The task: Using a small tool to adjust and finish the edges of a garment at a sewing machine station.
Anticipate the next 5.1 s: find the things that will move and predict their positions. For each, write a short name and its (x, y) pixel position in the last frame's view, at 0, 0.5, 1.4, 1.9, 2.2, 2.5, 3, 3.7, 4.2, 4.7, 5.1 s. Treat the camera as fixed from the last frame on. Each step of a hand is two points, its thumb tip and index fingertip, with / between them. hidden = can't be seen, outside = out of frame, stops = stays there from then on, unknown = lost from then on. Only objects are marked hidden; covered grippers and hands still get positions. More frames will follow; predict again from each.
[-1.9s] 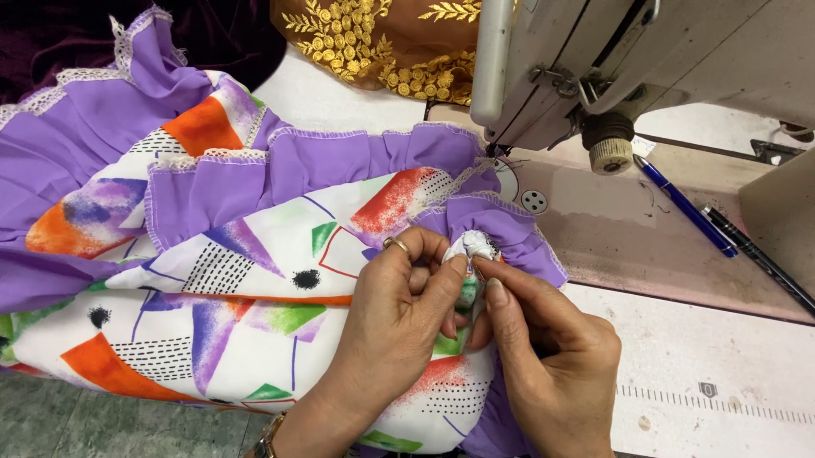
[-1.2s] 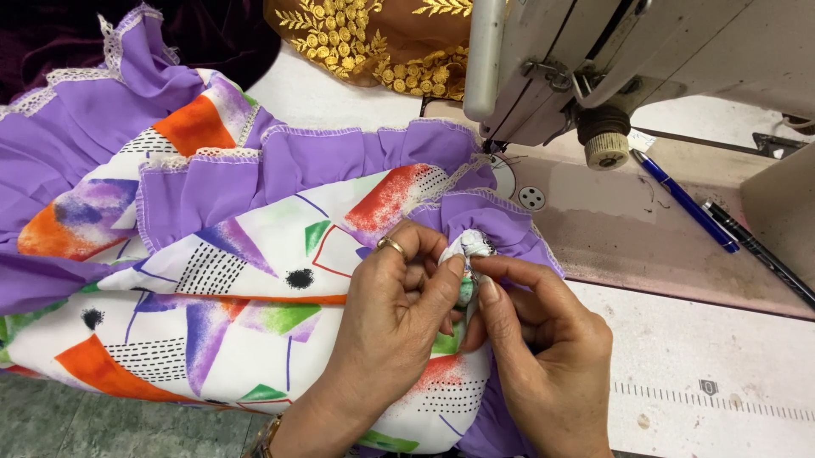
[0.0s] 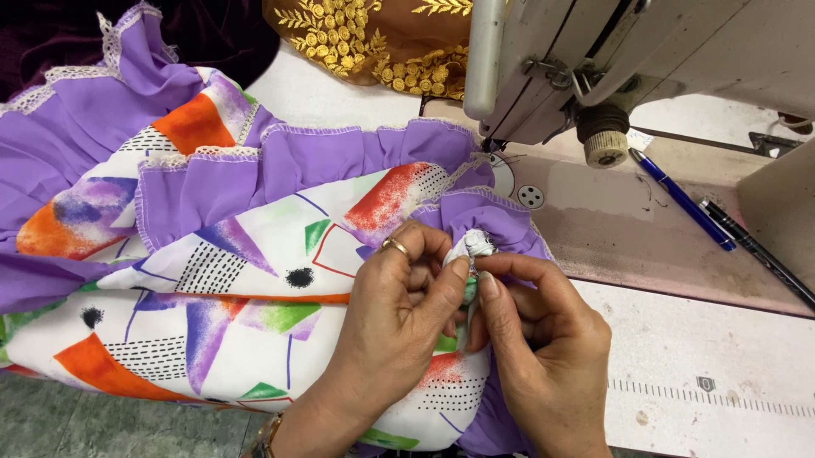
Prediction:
blue-handled seam ripper: hidden hidden hidden (522, 313) (529, 304) (542, 303) (526, 308) (526, 300) (527, 301) (526, 323) (525, 344)
left hand: (467, 262)/(454, 273) (460, 260)/(458, 274) (469, 271)/(455, 282) (468, 265)/(457, 276) (468, 272)/(454, 286) (461, 271)/(452, 279) (471, 268)/(461, 252) (466, 257)/(468, 251) (472, 264)/(463, 278) (461, 252)/(448, 274) (456, 251)/(455, 269)
right hand: (482, 285)/(477, 268) (481, 288)/(474, 267) (490, 265)/(487, 284) (476, 288)/(494, 274) (494, 283)/(501, 278) (503, 279)/(508, 274) (488, 289)/(494, 291) (495, 276)/(493, 269) (494, 270)/(497, 261) (520, 315)/(488, 268) (483, 293)/(472, 246)

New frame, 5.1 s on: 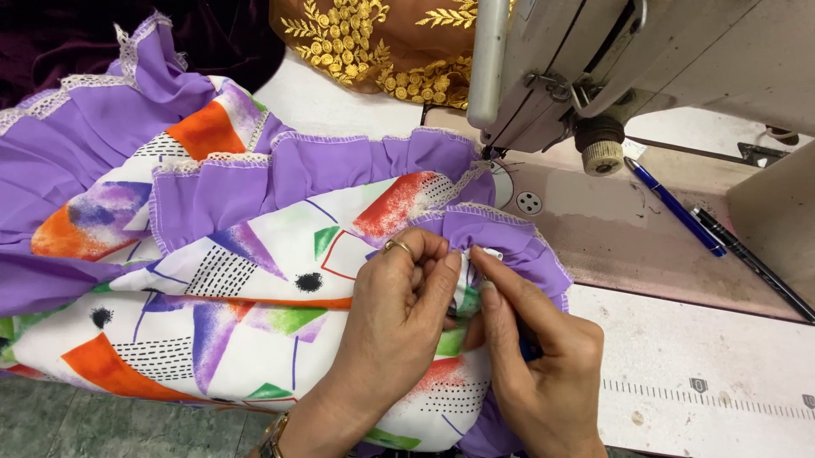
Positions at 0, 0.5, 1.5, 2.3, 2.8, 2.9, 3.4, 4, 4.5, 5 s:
printed garment with purple ruffles: (276, 251) (276, 250) (275, 251) (275, 250) (275, 250) (275, 250) (274, 252) (269, 248) (260, 265) (256, 263)
blue-handled seam ripper: (526, 343) (518, 338) (519, 353) (519, 340) (518, 338) (517, 335) (528, 325) (540, 313) (544, 286) (547, 288)
left hand: (459, 254)/(458, 272) (459, 259)/(451, 277) (456, 260)/(450, 275) (459, 262)/(452, 280) (461, 264)/(454, 282) (463, 266)/(456, 284) (477, 273)/(470, 282) (480, 269)/(472, 280) (473, 261)/(463, 264) (436, 290)/(447, 266)
right hand: (485, 295)/(475, 250) (477, 296)/(476, 242) (471, 307)/(463, 268) (475, 295)/(475, 248) (478, 290)/(476, 250) (476, 288)/(471, 249) (497, 274)/(501, 253) (500, 296)/(503, 294) (520, 285)/(510, 304) (527, 277)/(496, 285)

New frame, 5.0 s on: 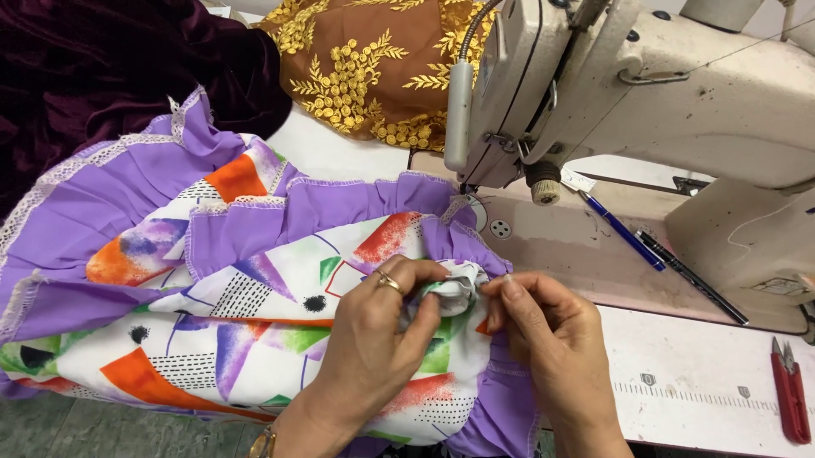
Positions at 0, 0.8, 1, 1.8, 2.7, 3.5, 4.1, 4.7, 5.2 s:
blue-handled seam ripper: (521, 293) (525, 294) (532, 287) (519, 327) (520, 303) (512, 304) hidden hidden hidden
left hand: (433, 295)/(440, 276) (431, 291)/(436, 281) (443, 311)/(448, 289) (448, 287)/(450, 294) (456, 298)/(439, 312) (450, 298)/(427, 335) (451, 294)/(428, 325) (450, 296)/(430, 329) (454, 305)/(434, 326)
right hand: (505, 284)/(480, 292) (481, 279)/(478, 282) (491, 269)/(489, 279) (468, 307)/(468, 303) (470, 285)/(474, 315) (464, 290)/(476, 321) (472, 333)/(464, 302) (475, 319)/(457, 301) (472, 292)/(472, 320)

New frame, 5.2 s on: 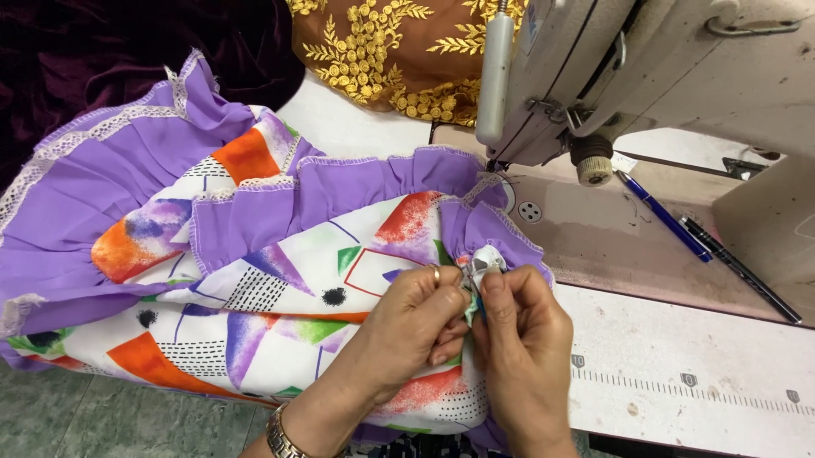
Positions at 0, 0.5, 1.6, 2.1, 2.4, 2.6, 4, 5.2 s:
blue-handled seam ripper: hidden (524, 309) (531, 290) (526, 294) hidden hidden hidden hidden
left hand: (470, 294)/(448, 316) (467, 291)/(435, 322) (492, 293)/(445, 288) (460, 285)/(450, 282) (455, 288)/(451, 276) (457, 290)/(447, 279) (459, 293)/(458, 289) (455, 291)/(457, 280)
right hand: (490, 280)/(490, 310) (478, 292)/(477, 298) (492, 272)/(491, 297) (492, 268)/(490, 278) (485, 309)/(459, 274) (481, 309)/(457, 272) (480, 294)/(458, 280) (482, 310)/(464, 276)

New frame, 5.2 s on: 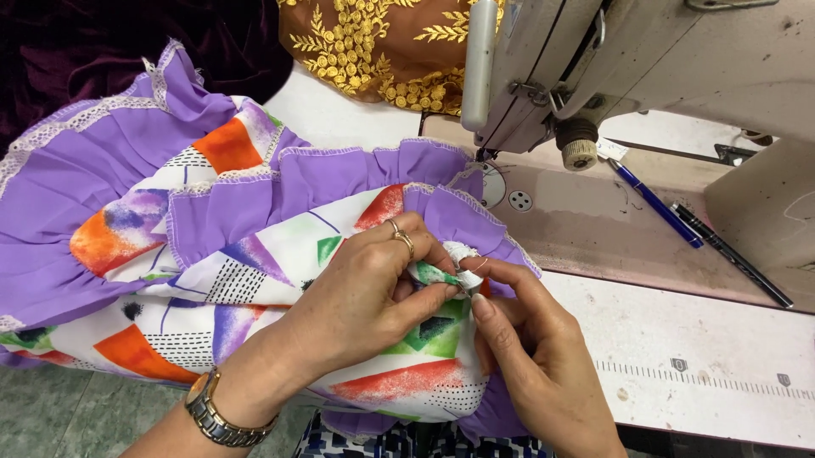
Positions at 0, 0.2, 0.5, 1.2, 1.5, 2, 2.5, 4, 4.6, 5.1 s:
blue-handled seam ripper: hidden hidden hidden hidden (509, 304) (520, 301) hidden (525, 297) hidden hidden
left hand: (449, 286)/(451, 276) (449, 286)/(449, 279) (453, 287)/(448, 281) (466, 322)/(459, 323) (446, 286)/(449, 279) (457, 296)/(447, 285) (451, 280)/(452, 270) (441, 285)/(421, 295) (439, 277)/(441, 295) (435, 279)/(435, 302)
right hand: (476, 305)/(458, 271) (479, 303)/(458, 272) (476, 303)/(458, 274) (480, 277)/(478, 312) (468, 292)/(462, 288) (480, 281)/(475, 276) (472, 307)/(456, 269) (487, 281)/(484, 298) (469, 311)/(452, 268) (462, 307)/(449, 273)

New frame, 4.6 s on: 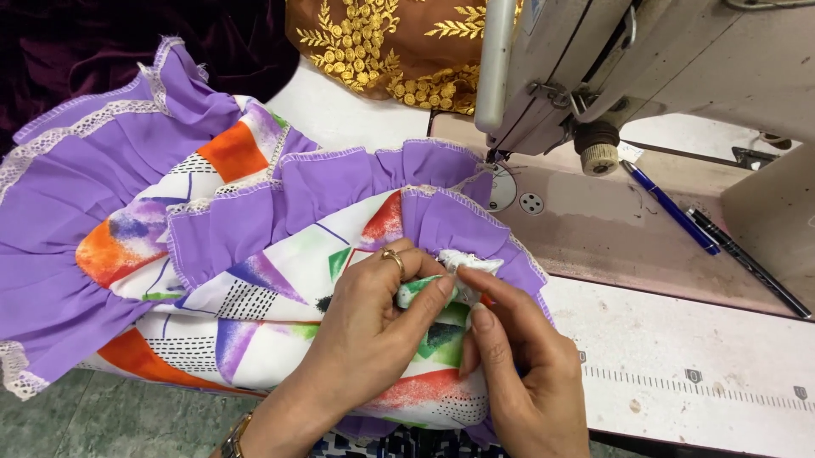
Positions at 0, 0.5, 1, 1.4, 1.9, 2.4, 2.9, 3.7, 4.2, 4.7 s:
blue-handled seam ripper: hidden hidden hidden hidden (537, 303) hidden hidden hidden hidden (516, 323)
left hand: (448, 279)/(450, 297) (444, 282)/(443, 304) (447, 288)/(454, 304) (457, 311)/(458, 319) (414, 291)/(403, 309) (448, 292)/(433, 300) (429, 289)/(430, 309) (430, 291)/(425, 311) (437, 305)/(440, 316) (426, 299)/(431, 289)
right hand: (478, 315)/(461, 270) (470, 310)/(457, 275) (473, 305)/(460, 284) (485, 277)/(465, 291) (496, 287)/(493, 298) (492, 323)/(470, 295) (464, 317)/(441, 274) (461, 316)/(440, 276) (462, 300)/(438, 287) (466, 313)/(455, 284)

